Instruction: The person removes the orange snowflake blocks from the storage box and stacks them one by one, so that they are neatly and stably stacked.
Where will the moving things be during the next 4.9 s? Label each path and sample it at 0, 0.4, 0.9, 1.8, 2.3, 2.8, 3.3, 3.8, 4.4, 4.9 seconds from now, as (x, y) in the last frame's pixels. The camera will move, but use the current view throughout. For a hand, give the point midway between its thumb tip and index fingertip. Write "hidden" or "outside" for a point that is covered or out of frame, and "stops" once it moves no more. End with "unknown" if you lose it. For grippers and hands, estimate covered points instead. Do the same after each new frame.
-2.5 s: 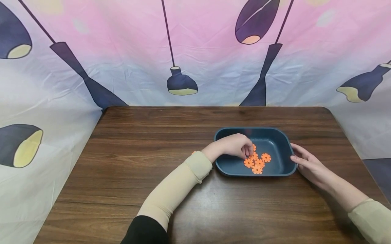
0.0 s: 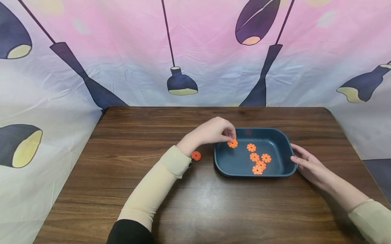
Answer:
orange snowflake block: (233, 143) (219, 142) (202, 146) (195, 154) (196, 155) (196, 156) (196, 156) (196, 156) (196, 156) hidden
left hand: (229, 140) (214, 138) (197, 143) (190, 150) (191, 152) (190, 152) (190, 151) (204, 140) (228, 139) (243, 144)

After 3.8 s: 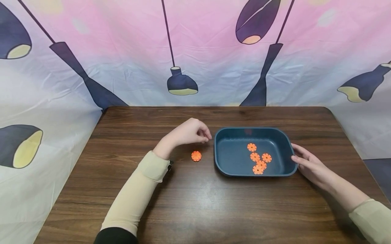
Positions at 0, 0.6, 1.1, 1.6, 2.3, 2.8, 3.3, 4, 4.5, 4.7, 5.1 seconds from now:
orange snowflake block: (252, 147) (252, 147) (252, 147) (252, 147) (251, 148) (249, 149) (249, 150) (246, 150) (245, 145) (242, 141) (229, 139)
left hand: (204, 140) (228, 138) (244, 144) (250, 147) (252, 149) (250, 150) (249, 153) (245, 151) (243, 144) (240, 140) (227, 136)

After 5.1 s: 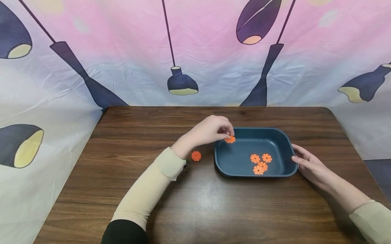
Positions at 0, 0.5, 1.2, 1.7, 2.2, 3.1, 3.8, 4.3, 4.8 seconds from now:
orange snowflake block: (230, 139) (209, 140) (197, 153) stops
left hand: (227, 136) (204, 138) (191, 150) (190, 151) (190, 153) (190, 151) (210, 135) (237, 142) (251, 157)

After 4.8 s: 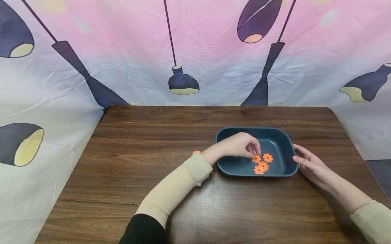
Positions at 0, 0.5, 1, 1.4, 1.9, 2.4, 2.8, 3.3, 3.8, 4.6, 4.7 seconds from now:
orange snowflake block: (259, 169) (259, 169) (260, 170) (260, 170) (258, 169) (255, 158) (240, 147) (213, 142) (198, 147) (197, 154) (197, 154)
left hand: (253, 157) (257, 165) (258, 171) (257, 171) (256, 167) (251, 156) (235, 144) (208, 139) (192, 145) (190, 151) (190, 151)

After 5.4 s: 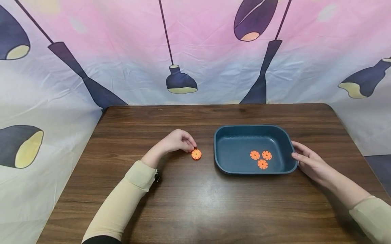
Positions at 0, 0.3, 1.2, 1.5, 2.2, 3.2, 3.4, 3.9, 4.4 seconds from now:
left hand: (189, 148) (193, 145) (229, 138) (237, 141) (247, 146) (252, 156) stops

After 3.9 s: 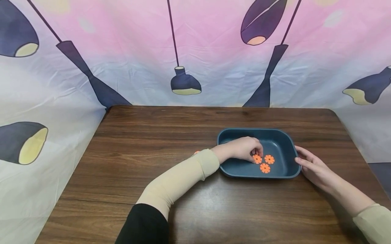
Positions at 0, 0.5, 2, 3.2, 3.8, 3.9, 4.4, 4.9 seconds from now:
orange snowflake block: (257, 159) (256, 158) (247, 148) (200, 148) (199, 154) stops
left hand: (255, 160) (254, 160) (245, 145) (195, 145) (193, 150) (193, 150) (193, 151) (194, 148)

